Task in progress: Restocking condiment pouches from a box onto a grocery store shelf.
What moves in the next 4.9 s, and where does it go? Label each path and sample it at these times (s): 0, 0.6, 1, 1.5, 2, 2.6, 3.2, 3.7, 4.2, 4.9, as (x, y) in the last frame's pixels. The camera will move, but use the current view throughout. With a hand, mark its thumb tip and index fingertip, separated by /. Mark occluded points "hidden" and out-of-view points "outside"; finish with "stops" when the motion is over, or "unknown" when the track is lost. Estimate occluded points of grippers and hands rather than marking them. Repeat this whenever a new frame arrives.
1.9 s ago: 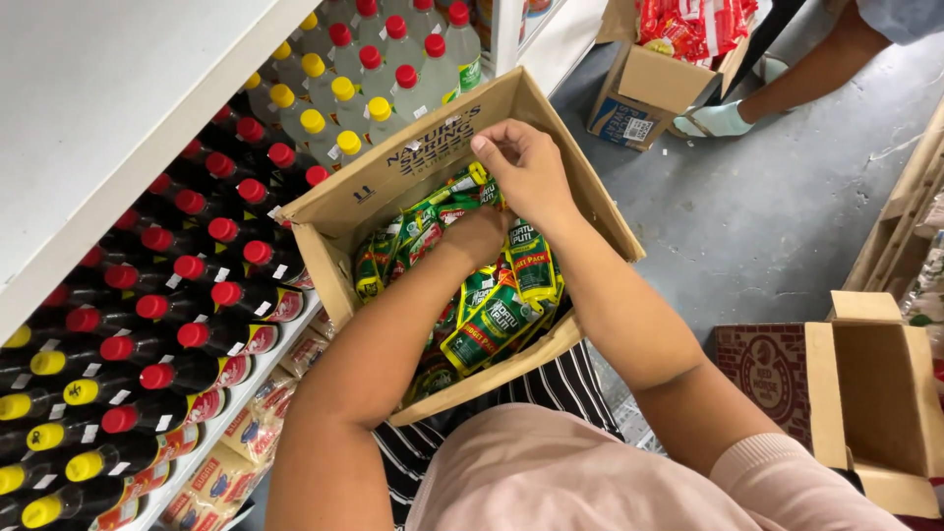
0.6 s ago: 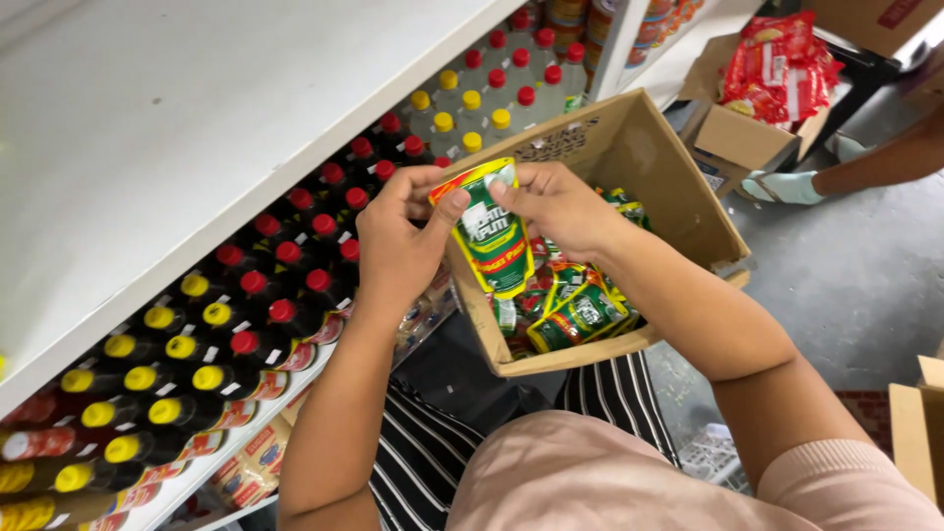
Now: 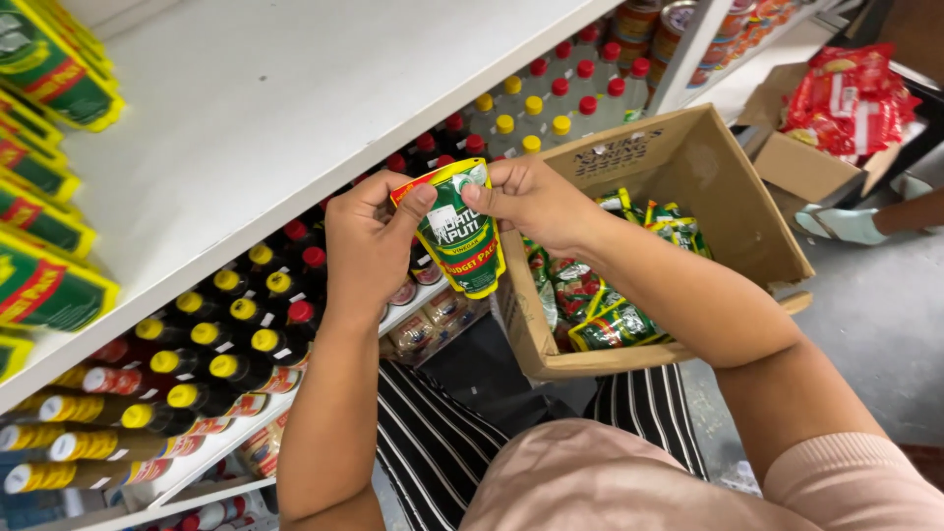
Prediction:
green Datu Puti vinegar pouch: (456, 229) (311, 171) (133, 14) (55, 42) (69, 65) (63, 84) stops
left hand: (432, 185)/(428, 197) (142, 128)/(191, 149) (191, 166)/(173, 185) (201, 162)/(187, 184) (208, 161)/(194, 181) (203, 159)/(189, 181) (460, 167)/(454, 175) (610, 271)/(608, 262) (602, 288)/(608, 264) (581, 200)/(573, 184)
right hand: (465, 195)/(453, 207) (344, 221)/(328, 196) (163, 70)/(157, 51) (92, 87)/(93, 72) (105, 110)/(108, 81) (115, 78)/(124, 36) (567, 163)/(550, 161) (630, 154)/(624, 161) (610, 163)/(609, 169) (595, 197)/(575, 180)

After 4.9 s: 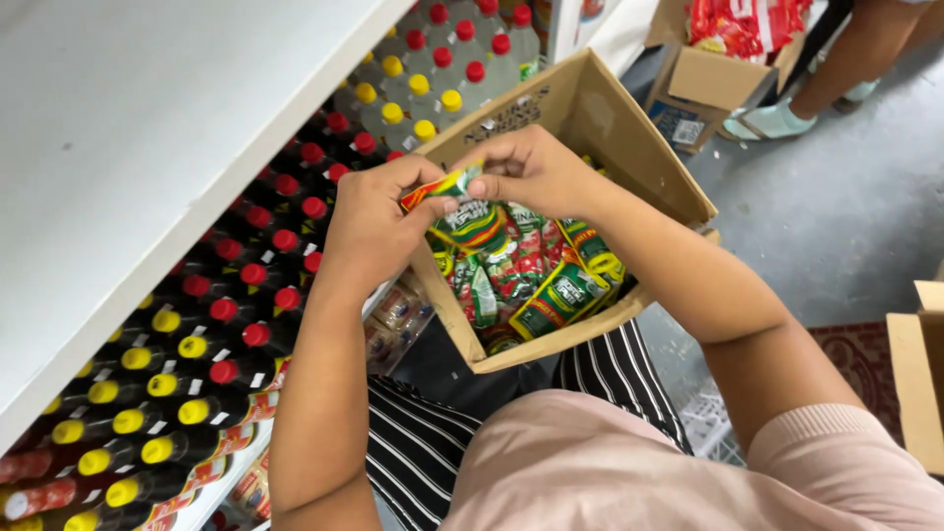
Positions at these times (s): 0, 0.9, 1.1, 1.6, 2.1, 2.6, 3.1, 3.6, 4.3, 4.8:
green Datu Puti vinegar pouch: (463, 211) (380, 253) (343, 269) (144, 291) outside outside outside outside outside outside
left hand: (453, 205)/(441, 189) (354, 237)/(334, 228) (322, 243)/(304, 241) (108, 272)/(76, 273) outside (5, 268)/outside (17, 267)/outside (20, 264)/(6, 286) outside (508, 215)/(491, 211)
right hand: (473, 195)/(451, 178) (389, 199)/(392, 193) (366, 208)/(367, 204) (249, 296)/(230, 269) outside outside outside outside (289, 259)/(254, 207) (535, 194)/(554, 167)

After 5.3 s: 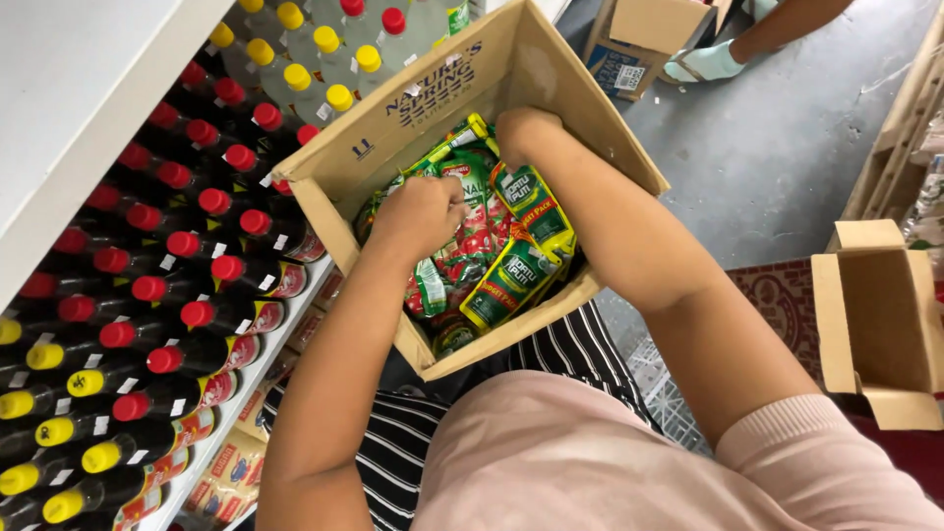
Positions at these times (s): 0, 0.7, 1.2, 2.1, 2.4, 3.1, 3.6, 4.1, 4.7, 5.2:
green Datu Puti vinegar pouch: (528, 201) (443, 209) (390, 241) outside outside outside outside outside stops
green Datu Puti vinegar pouch: hidden (548, 225) (548, 225) (548, 225) (548, 225) (548, 225) (548, 225) (548, 225) (548, 225) (542, 189)
left hand: (466, 214)/(456, 208) (428, 161)/(421, 162) (372, 159)/(369, 160) outside outside outside outside outside (397, 214)/(380, 222) (466, 186)/(461, 182)
right hand: (512, 175)/(517, 151) (449, 140)/(448, 139) (421, 205)/(413, 203) (2, 308)/outside outside outside outside outside (500, 145)/(503, 122) (526, 148)/(527, 139)

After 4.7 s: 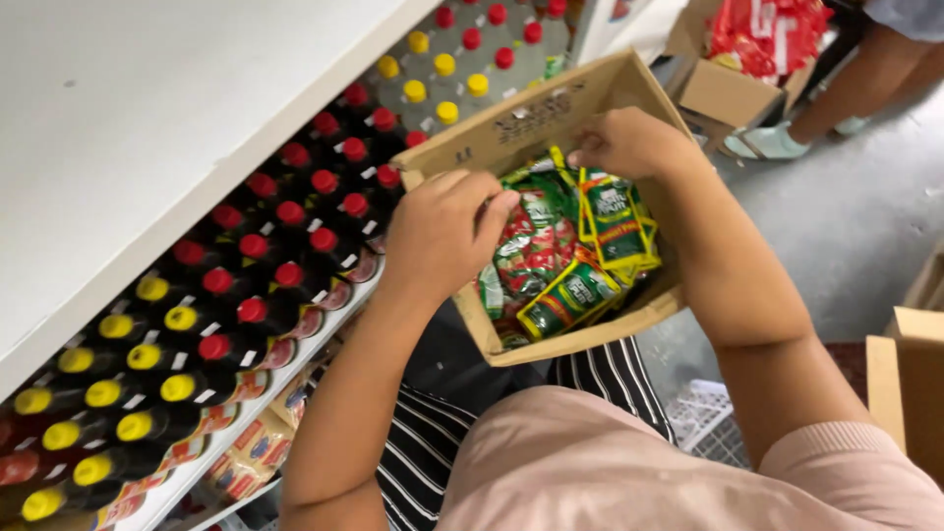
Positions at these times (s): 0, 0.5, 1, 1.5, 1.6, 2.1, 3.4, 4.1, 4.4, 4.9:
green Datu Puti vinegar pouch: (614, 218) (603, 210) (587, 207) (546, 169) (541, 164) (535, 163) (23, 164) outside outside outside
left hand: (509, 193)/(491, 200) (537, 196)/(532, 192) (533, 188)/(517, 173) (536, 144)/(516, 151) (530, 142)/(511, 150) (511, 129)/(501, 140) outside outside/(16, 291) (6, 275)/(18, 289) (13, 271)/(25, 284)
right hand: (573, 165)/(577, 146) (585, 176)/(585, 169) (577, 180)/(569, 180) (538, 138)/(533, 128) (537, 153)/(521, 135) (525, 144)/(517, 177) (178, 186)/(123, 126) outside outside outside

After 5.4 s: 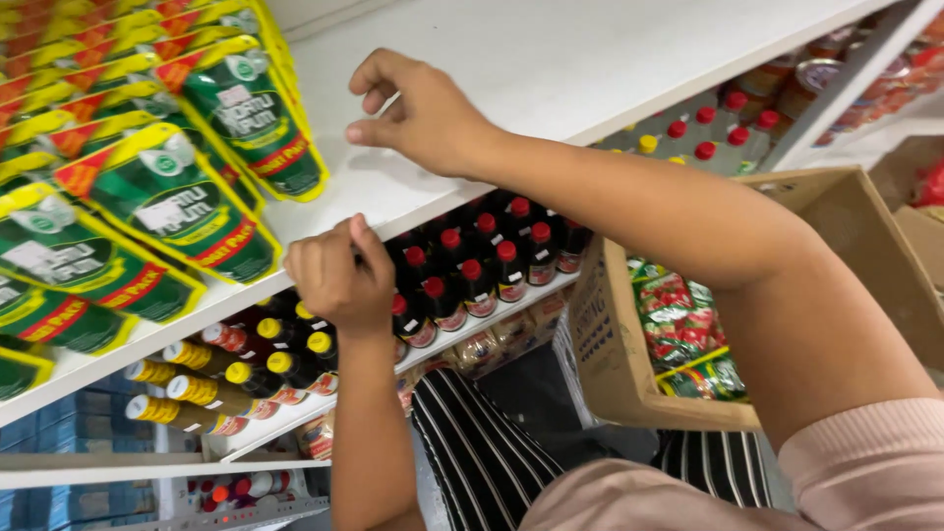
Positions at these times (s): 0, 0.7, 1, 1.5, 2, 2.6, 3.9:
green Datu Puti vinegar pouch: (753, 307) (753, 307) (723, 298) (735, 271) (710, 274) (704, 271) (464, 170)
left hand: (353, 214)/(352, 223) (744, 283)/(736, 265) (719, 302)/(707, 291) (697, 286)/(685, 265) (699, 253)/(687, 254) (695, 246)/(680, 253) (318, 256)/(315, 258)
right hand: (356, 144)/(365, 97) (730, 284)/(711, 262) (731, 273)/(720, 254) (727, 269)/(732, 243) (701, 269)/(713, 225) (711, 252)/(703, 256) (480, 192)/(474, 169)

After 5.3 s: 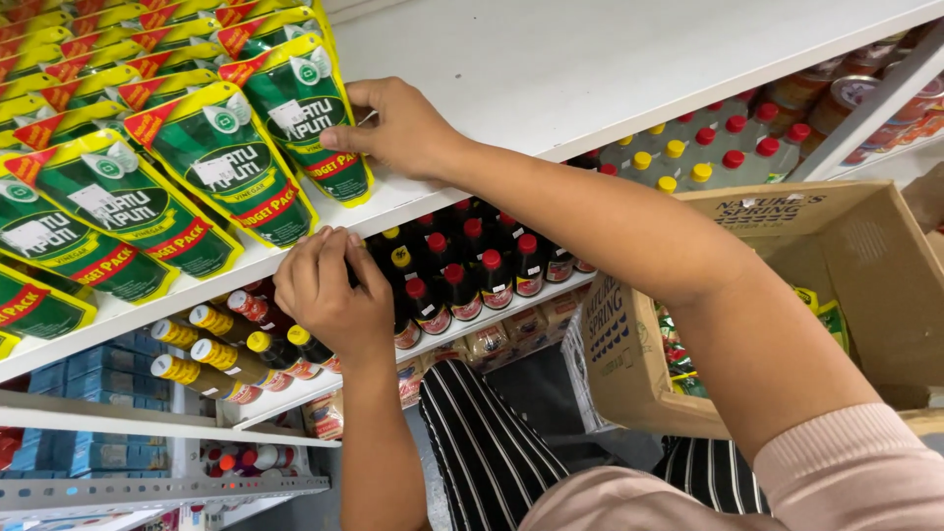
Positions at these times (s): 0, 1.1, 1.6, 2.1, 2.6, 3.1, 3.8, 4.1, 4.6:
green Datu Puti vinegar pouch: (810, 374) (810, 374) (810, 374) (755, 374) (779, 287) (728, 256) (536, 264) (425, 204) (318, 149)
left hand: (351, 238)/(342, 233) (440, 240)/(425, 229) (749, 284)/(744, 272) (716, 323)/(708, 318) (765, 335)/(742, 282) (669, 229)/(666, 219) (475, 221)/(487, 239) (349, 242)/(346, 233) (310, 265)/(307, 267)
right hand: (322, 140)/(320, 122) (516, 122)/(519, 104) (730, 311)/(723, 281) (747, 351)/(740, 341) (761, 271)/(740, 268) (718, 208)/(707, 202) (533, 296)/(518, 267) (440, 234)/(443, 221) (346, 182)/(347, 159)

